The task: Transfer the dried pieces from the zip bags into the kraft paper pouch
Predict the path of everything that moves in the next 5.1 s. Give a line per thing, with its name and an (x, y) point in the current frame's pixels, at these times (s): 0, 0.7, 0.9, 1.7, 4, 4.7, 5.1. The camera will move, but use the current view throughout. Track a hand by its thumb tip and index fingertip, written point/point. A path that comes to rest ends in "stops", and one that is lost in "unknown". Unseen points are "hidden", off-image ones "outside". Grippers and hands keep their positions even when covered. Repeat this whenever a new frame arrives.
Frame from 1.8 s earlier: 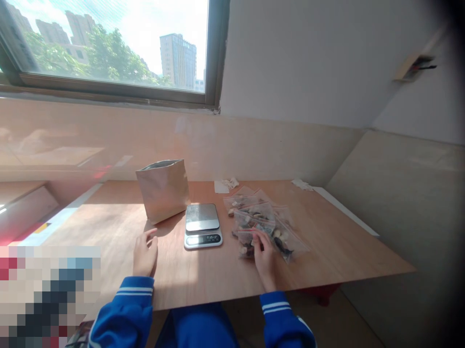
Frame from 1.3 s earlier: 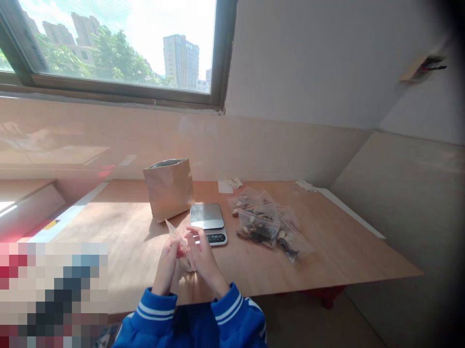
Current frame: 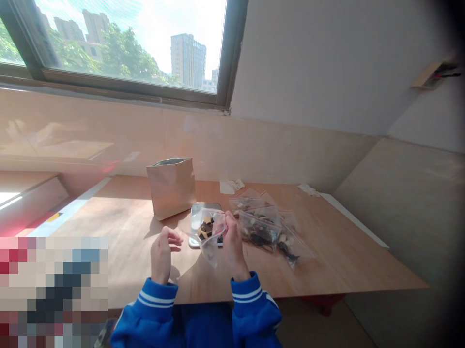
clear zip bag: (208, 233) (182, 234) (183, 239) (186, 236) hidden (183, 225) (185, 226)
bunch of dark dried pieces: hidden hidden hidden (182, 229) (181, 229) (191, 193) (175, 138)
left hand: (170, 227)/(177, 239) (177, 226)/(189, 225) (176, 228)/(180, 221) (176, 231)/(178, 222) unknown
right hand: (227, 216)/(221, 227) (196, 226)/(185, 227) (186, 230)/(180, 223) (179, 232)/(179, 224) (174, 238)/(173, 230) (189, 190)/(184, 186) (173, 138)/(167, 135)

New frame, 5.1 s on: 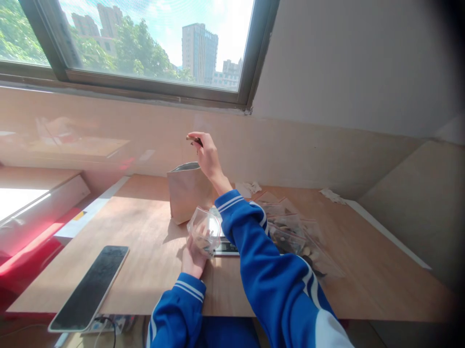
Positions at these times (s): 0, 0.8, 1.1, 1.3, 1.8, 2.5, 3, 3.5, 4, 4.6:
clear zip bag: (204, 231) (203, 237) (203, 236) (202, 236) (197, 232) (195, 228) (194, 234) (195, 234) (194, 229) (196, 230)
bunch of dark dried pieces: (198, 142) (195, 177) (193, 181) hidden hidden hidden hidden hidden hidden hidden
bunch of dark and tan dried pieces: hidden hidden hidden hidden hidden hidden (196, 237) (202, 234) (209, 212) (202, 151)
right hand: (196, 142)/(190, 139) (192, 176)/(189, 173) (189, 179)/(184, 182) (187, 180)/(184, 182) (188, 185)/(185, 182) (204, 223)/(199, 221) (195, 250)/(190, 240) (200, 243)/(192, 233) (205, 220)/(205, 206) (197, 156)/(199, 142)

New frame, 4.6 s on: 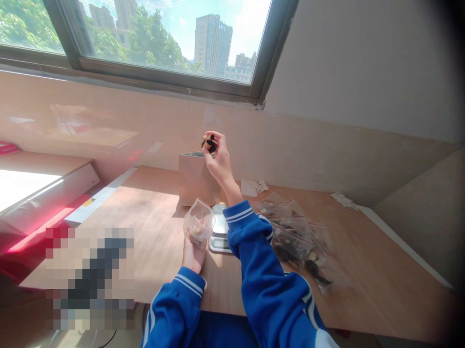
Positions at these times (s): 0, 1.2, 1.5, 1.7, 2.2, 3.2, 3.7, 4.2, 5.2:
clear zip bag: (198, 224) (199, 224) (199, 223) (199, 225) (198, 225) (210, 233) (207, 230) (207, 228) (206, 225)
kraft paper pouch: (199, 180) (199, 189) (201, 192) (201, 193) (200, 189) stops
small bunch of brown dried pieces: hidden hidden hidden hidden (198, 231) (205, 231) (209, 232) (215, 220) (208, 160)
right hand: (204, 149)/(207, 135) (194, 172)/(204, 172) (195, 172)/(202, 179) (193, 176)/(197, 186) (205, 178)/(200, 179) unknown

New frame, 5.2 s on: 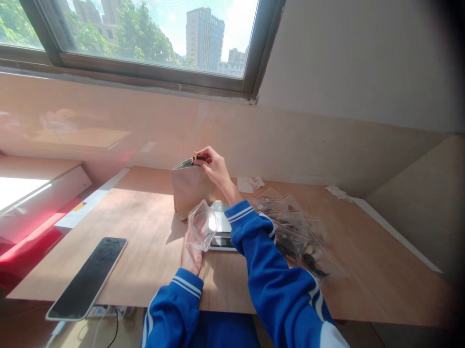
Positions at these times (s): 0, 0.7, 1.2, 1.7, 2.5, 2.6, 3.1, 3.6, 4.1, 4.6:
clear zip bag: (202, 225) (202, 227) (201, 228) (211, 235) (208, 241) (209, 240) (207, 229) (205, 237) (187, 240) (184, 234)
clear zip bag: (288, 241) (288, 241) (288, 241) (288, 241) (288, 241) (288, 241) (288, 241) (288, 241) (280, 238) (287, 260)
left hand: (200, 224)/(198, 214) (195, 228)/(197, 218) (194, 229)/(195, 218) (200, 228)/(198, 217) (201, 218)/(199, 222) (197, 217)/(196, 220) (198, 241)/(198, 242) (199, 252)/(199, 250) (181, 243)/(169, 228) (187, 243)/(188, 230)
right hand: (195, 160)/(197, 159) (193, 173)/(196, 185) (195, 168)/(195, 177) (216, 199)/(229, 188) (220, 216)/(219, 221) (223, 215)/(220, 217) (219, 249)/(223, 244) (229, 254)/(227, 247) (286, 229)/(287, 223) (288, 253)/(288, 254)

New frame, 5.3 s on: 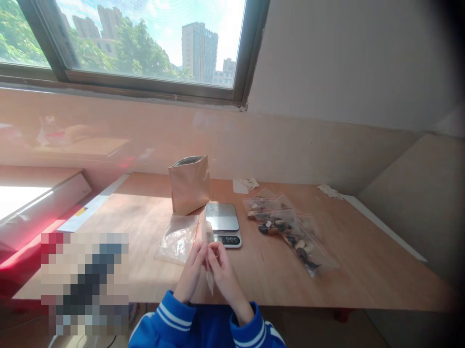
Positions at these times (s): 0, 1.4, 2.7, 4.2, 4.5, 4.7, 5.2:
clear zip bag: (208, 253) (237, 265) (212, 255) (197, 240) (190, 236) (188, 233) (186, 228)
bunch of dark dried strips: hidden hidden hidden (196, 236) (196, 226) (199, 221) (196, 153)
left hand: (208, 242)/(213, 246) (235, 255)/(237, 262) (194, 234)/(210, 230) (192, 219)/(196, 222) (187, 221)/(194, 219) (184, 223)/(191, 220) (180, 225)/(189, 220)
right hand: (209, 248)/(206, 253) (234, 253)/(237, 266) (215, 243)/(206, 239) (191, 242)/(192, 237) (189, 229)/(190, 225) (190, 223)/(191, 220) (189, 156)/(188, 153)

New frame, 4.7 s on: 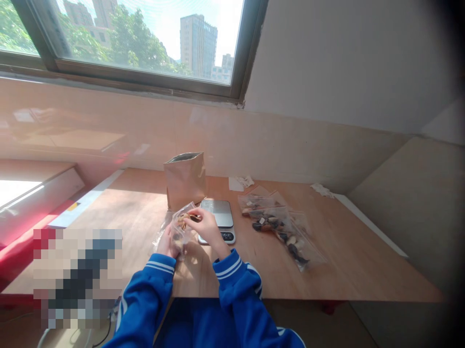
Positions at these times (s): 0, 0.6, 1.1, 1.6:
kraft paper pouch: (185, 182) (185, 182) (185, 187) (186, 194)
bunch of dark dried strips: (193, 217) (191, 150) (180, 166) hidden
right hand: (184, 220)/(185, 217) (184, 153)/(183, 150) (181, 165)/(179, 165) (171, 181)/(184, 188)

